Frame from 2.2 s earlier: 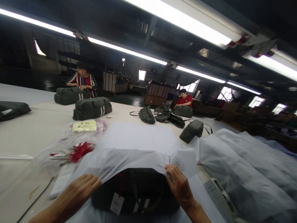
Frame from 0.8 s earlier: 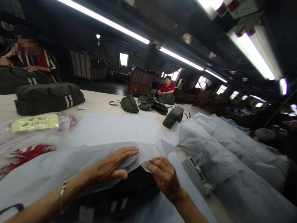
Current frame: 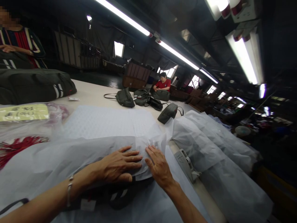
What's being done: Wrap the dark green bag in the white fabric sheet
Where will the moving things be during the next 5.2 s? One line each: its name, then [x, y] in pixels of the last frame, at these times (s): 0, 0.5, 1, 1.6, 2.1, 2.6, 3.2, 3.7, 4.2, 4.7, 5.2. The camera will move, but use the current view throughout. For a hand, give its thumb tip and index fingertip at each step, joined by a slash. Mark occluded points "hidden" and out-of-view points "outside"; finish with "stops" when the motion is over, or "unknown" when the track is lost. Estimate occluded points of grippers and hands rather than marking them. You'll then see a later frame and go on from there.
white fabric sheet: [104, 167] [106, 167] [102, 176] outside outside outside outside outside outside [121, 173] [116, 179]
left hand: [133, 182]/[145, 166] [132, 185]/[145, 168] [132, 172]/[141, 149] [133, 176]/[144, 165] [134, 171]/[144, 163] [134, 170]/[145, 161] [135, 170]/[145, 161] [134, 170]/[144, 161] [133, 172]/[144, 164] [133, 164]/[135, 166] outside
right hand: [147, 157]/[146, 147] [148, 136]/[149, 141] [140, 149]/[137, 141] outside outside outside outside outside outside [143, 132]/[142, 135] [141, 133]/[138, 133]

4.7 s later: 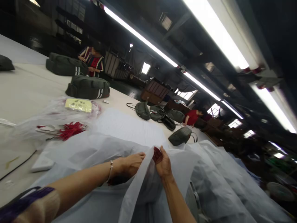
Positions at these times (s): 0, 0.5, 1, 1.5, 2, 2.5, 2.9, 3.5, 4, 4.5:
white fabric sheet: [135, 177] [126, 182] [120, 188] [117, 174] [119, 166] [121, 165] [119, 164] [120, 164] [128, 163] [132, 160]
left hand: [144, 173]/[145, 176] [91, 211]/[95, 209] outside [36, 182]/[51, 174] [85, 130]/[84, 134] [115, 169]/[122, 166] [137, 171]/[142, 154] [149, 146]/[145, 147] [148, 145]/[143, 146] [145, 145]/[143, 147]
right hand: [160, 146]/[158, 148] [155, 147]/[152, 146] [155, 147]/[153, 146] [158, 148]/[156, 146] [160, 149]/[156, 145] [158, 148]/[156, 145] [157, 147]/[157, 145] [186, 189]/[191, 189] [184, 180]/[182, 188] [153, 154]/[151, 148]

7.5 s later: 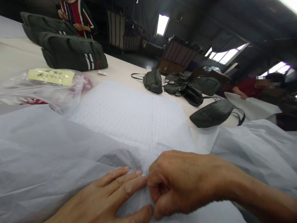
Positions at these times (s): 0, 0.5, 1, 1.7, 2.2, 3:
white fabric sheet: [93, 170] [103, 170] [104, 172] [73, 168] [72, 162] [13, 156]
right hand: [158, 215]/[159, 208] [151, 205]/[150, 175] [159, 180]/[145, 141] [145, 175]/[146, 149] [150, 156]/[151, 142] [37, 157]/[67, 128]

